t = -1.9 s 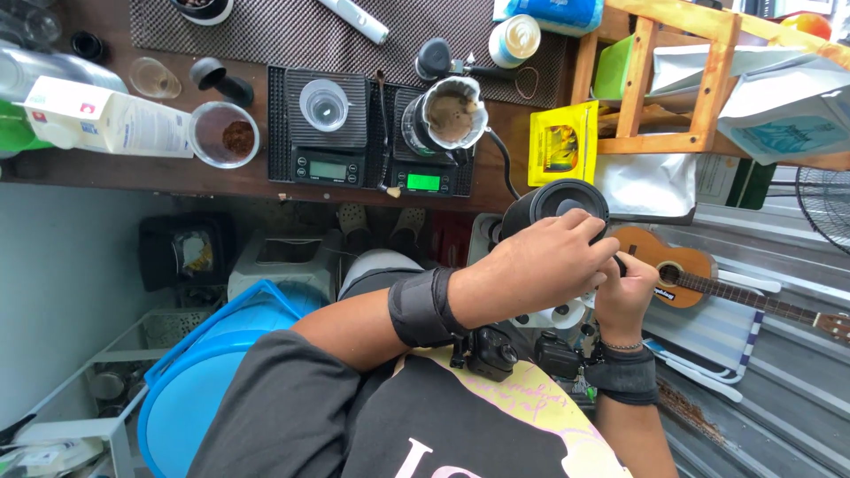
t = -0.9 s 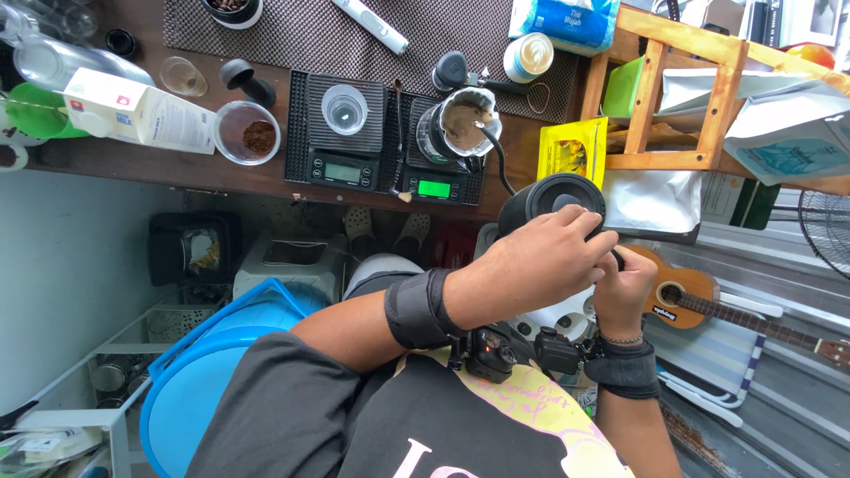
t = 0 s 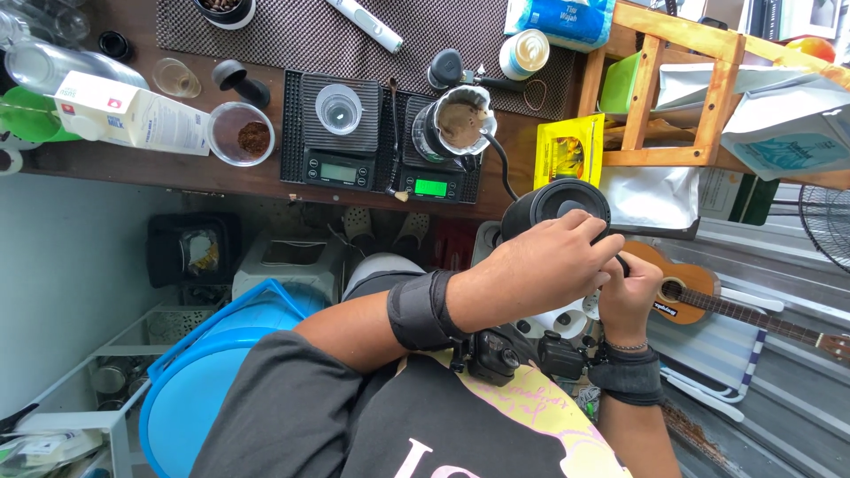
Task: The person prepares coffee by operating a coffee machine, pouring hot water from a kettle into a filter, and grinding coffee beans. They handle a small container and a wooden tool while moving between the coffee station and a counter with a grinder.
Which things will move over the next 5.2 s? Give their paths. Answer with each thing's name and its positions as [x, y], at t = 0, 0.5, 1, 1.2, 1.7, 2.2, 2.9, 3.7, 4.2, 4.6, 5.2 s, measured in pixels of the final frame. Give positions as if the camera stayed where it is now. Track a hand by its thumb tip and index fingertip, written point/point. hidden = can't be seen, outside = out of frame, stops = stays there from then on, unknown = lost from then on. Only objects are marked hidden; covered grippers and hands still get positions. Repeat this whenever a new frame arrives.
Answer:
black gooseneck kettle: [556, 211] [564, 214] [551, 211] [550, 209] [550, 207] [570, 213] [558, 212] [557, 210] [574, 214] [563, 211] [571, 209]
left hand: [603, 278]/[606, 250] [611, 287]/[618, 258] [595, 276]/[595, 251] [590, 273]/[592, 249] [593, 270]/[594, 247] [623, 292]/[630, 262] [600, 282]/[603, 258] [601, 278]/[604, 255] [631, 290]/[639, 269] [611, 289]/[628, 262] [366, 256]/[375, 230]
right hand: [607, 251]/[605, 273] [620, 256]/[612, 280] [601, 249]/[596, 272] [599, 246]/[596, 269] [600, 244]/[597, 269] [635, 258]/[622, 281] [615, 250]/[613, 277] [613, 249]/[603, 274] [653, 272]/[619, 275] [628, 258]/[615, 278] [633, 242]/[637, 267]

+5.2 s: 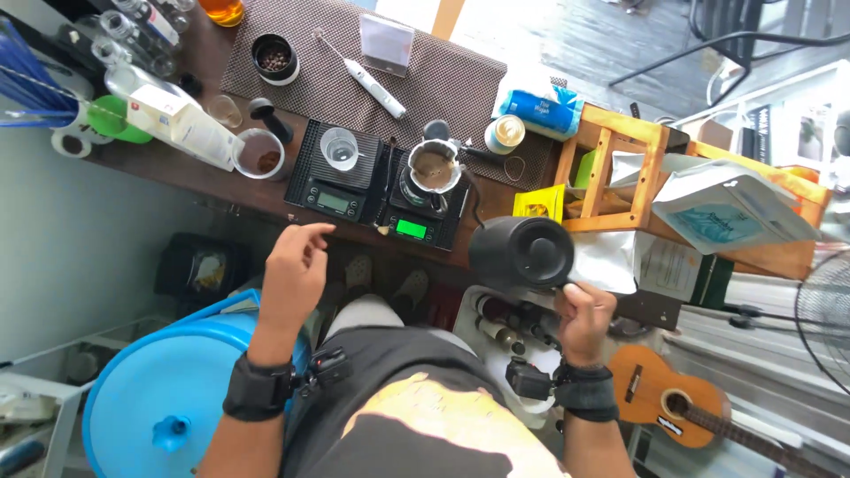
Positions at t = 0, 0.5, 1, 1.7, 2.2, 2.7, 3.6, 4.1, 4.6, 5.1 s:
black gooseneck kettle: [521, 252] [495, 315] [453, 438] outside outside outside outside outside outside outside
left hand: [321, 251]/[333, 229] [346, 326]/[351, 307] outside outside outside outside outside outside outside outside
right hand: [574, 288]/[578, 315] [542, 334]/[549, 353] [494, 450]/[498, 472] outside outside outside outside outside outside outside

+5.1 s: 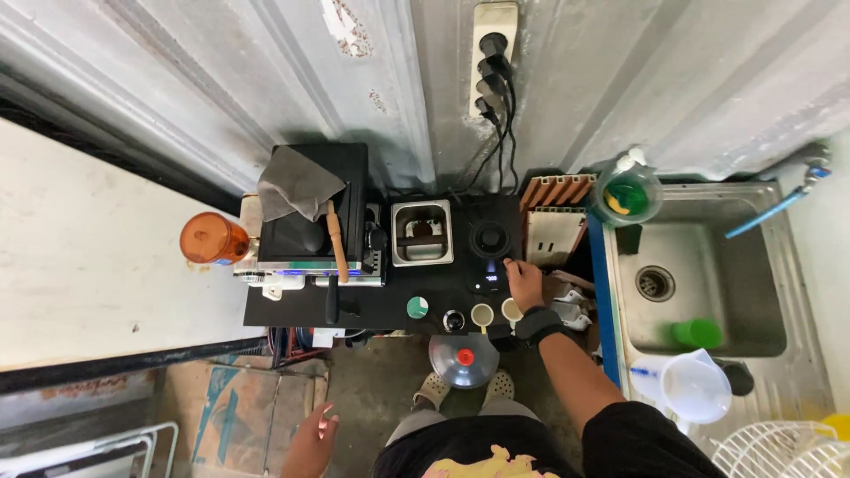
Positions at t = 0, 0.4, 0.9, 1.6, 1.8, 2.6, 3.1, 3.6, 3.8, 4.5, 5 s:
grey cloth: [296, 185] [296, 185] [296, 185] [296, 185] [296, 185] [301, 182] [209, 268] [313, 293] [332, 266] [318, 176] [318, 176]
left hand: [337, 420]/[332, 403] [335, 388]/[332, 372] [339, 390]/[345, 382] [305, 460]/[306, 458] [267, 420]/[269, 412] [154, 335]/[165, 321] [144, 276]/[98, 214] [256, 301]/[263, 288] [276, 268]/[274, 259] [212, 230]/[201, 203] [229, 231]/[222, 216]
right hand: [508, 260]/[515, 278] [522, 270]/[521, 274] [560, 389]/[544, 384] [521, 355]/[512, 353] [455, 329]/[451, 327] [325, 198]/[327, 198] [182, 245]/[180, 241] [321, 304]/[311, 289] [346, 262]/[339, 251] [342, 257]/[363, 231] [336, 262]/[344, 244]

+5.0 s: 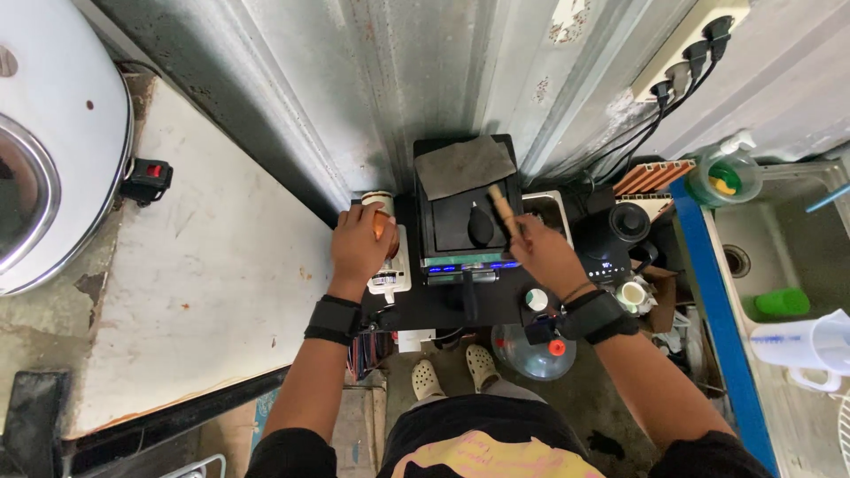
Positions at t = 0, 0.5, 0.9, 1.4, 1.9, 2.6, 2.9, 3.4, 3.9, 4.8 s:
wooden-handled brush: [505, 215] [566, 256] [631, 313] [671, 337] [700, 360] [701, 351] [682, 336] [624, 322] [517, 303] [570, 192]
orange grinder hopper: [382, 232] [382, 232] [382, 232] [382, 232] [382, 232] [382, 232] [382, 232] [382, 232] [377, 229] [363, 221]
left hand: [391, 222]/[380, 207] [341, 241]/[353, 236] [371, 252]/[371, 239] [445, 124]/[447, 110] [510, 71]/[518, 51] [562, 68]/[572, 46] [521, 103]/[525, 84] [366, 246]/[367, 236] [395, 262]/[363, 218] [393, 234]/[335, 216]
right hand: [510, 246]/[514, 227] [604, 286]/[596, 277] [657, 351]/[653, 340] [668, 367]/[666, 352] [672, 374]/[668, 363] [667, 364]/[656, 351] [653, 353]/[647, 346] [650, 358]/[647, 340] [559, 315]/[551, 299] [543, 244]/[537, 247]

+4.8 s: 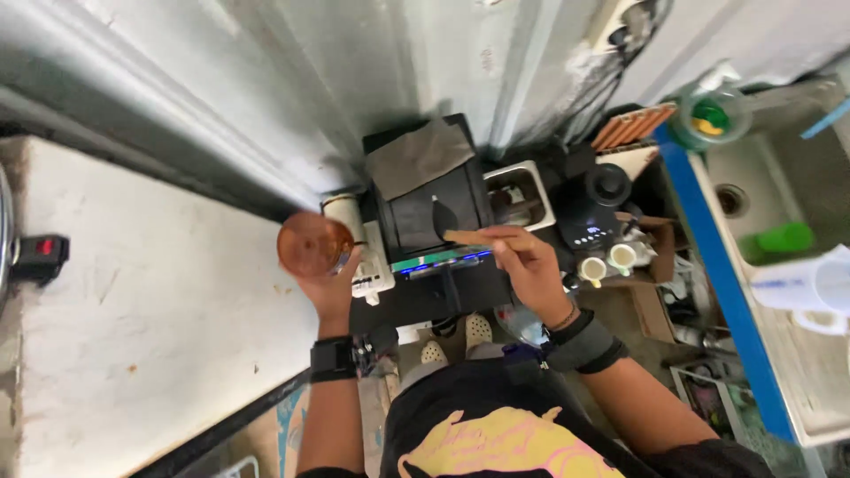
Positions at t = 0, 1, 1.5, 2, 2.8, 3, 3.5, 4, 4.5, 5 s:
wooden-handled brush: [471, 238] [323, 251] [329, 239] [339, 236] [324, 215] [337, 210] [350, 206] [327, 258] stops
orange grinder hopper: [313, 246] [241, 328] [238, 335] [236, 338] [238, 338] [241, 337] [231, 336] [241, 334] [242, 340] [237, 341]
left hand: [353, 249]/[288, 241] [319, 331]/[261, 300] [318, 337]/[257, 304] [314, 340]/[260, 303] [313, 341]/[263, 305] [316, 340]/[263, 304] [308, 339]/[263, 301] [315, 337]/[267, 301] stops
right hand: [502, 244]/[497, 248] [331, 246]/[331, 247] [330, 222]/[340, 226] [342, 208]/[350, 212] [340, 195]/[341, 200] [340, 198]/[347, 198] [343, 211]/[355, 214] [330, 248]/[336, 245] [326, 256]/[335, 257] [328, 254]/[334, 260]

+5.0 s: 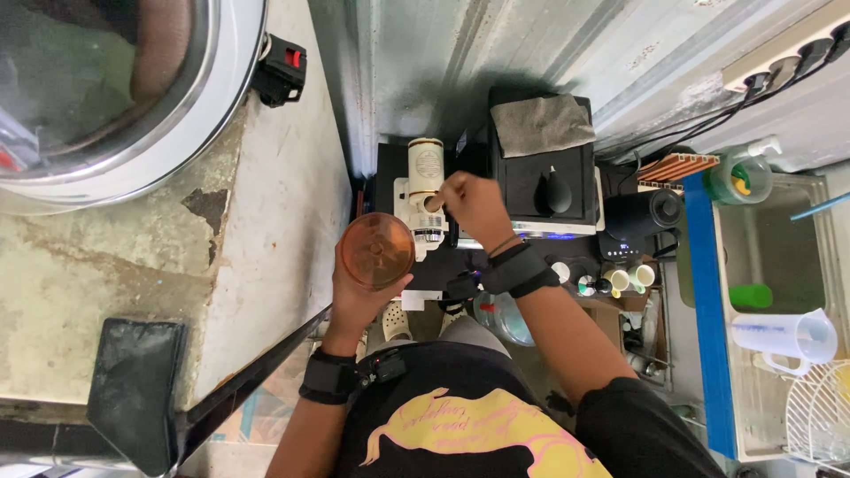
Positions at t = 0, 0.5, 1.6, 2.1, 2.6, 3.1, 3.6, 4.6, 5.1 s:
wooden-handled brush: [437, 200] [438, 197] [452, 200] [439, 207] [443, 199] [437, 200] [437, 199] [442, 199] [527, 171]
orange grinder hopper: [376, 250] [379, 248] [376, 246] [379, 246] [382, 245] [381, 247] [379, 247] [385, 242] [429, 192]
left hand: [409, 278]/[366, 227] [412, 274]/[368, 224] [408, 276]/[363, 224] [410, 274]/[367, 223] [415, 272]/[370, 222] [413, 275]/[368, 225] [411, 275]/[367, 225] [415, 269]/[374, 221] [452, 225]/[416, 175]
right hand: [441, 192]/[440, 200] [436, 200]/[435, 196] [459, 185]/[460, 191] [445, 192]/[449, 198] [443, 195]/[442, 201] [433, 195]/[440, 199] [432, 197]/[439, 200] [450, 190]/[454, 193] [519, 216]/[521, 192]

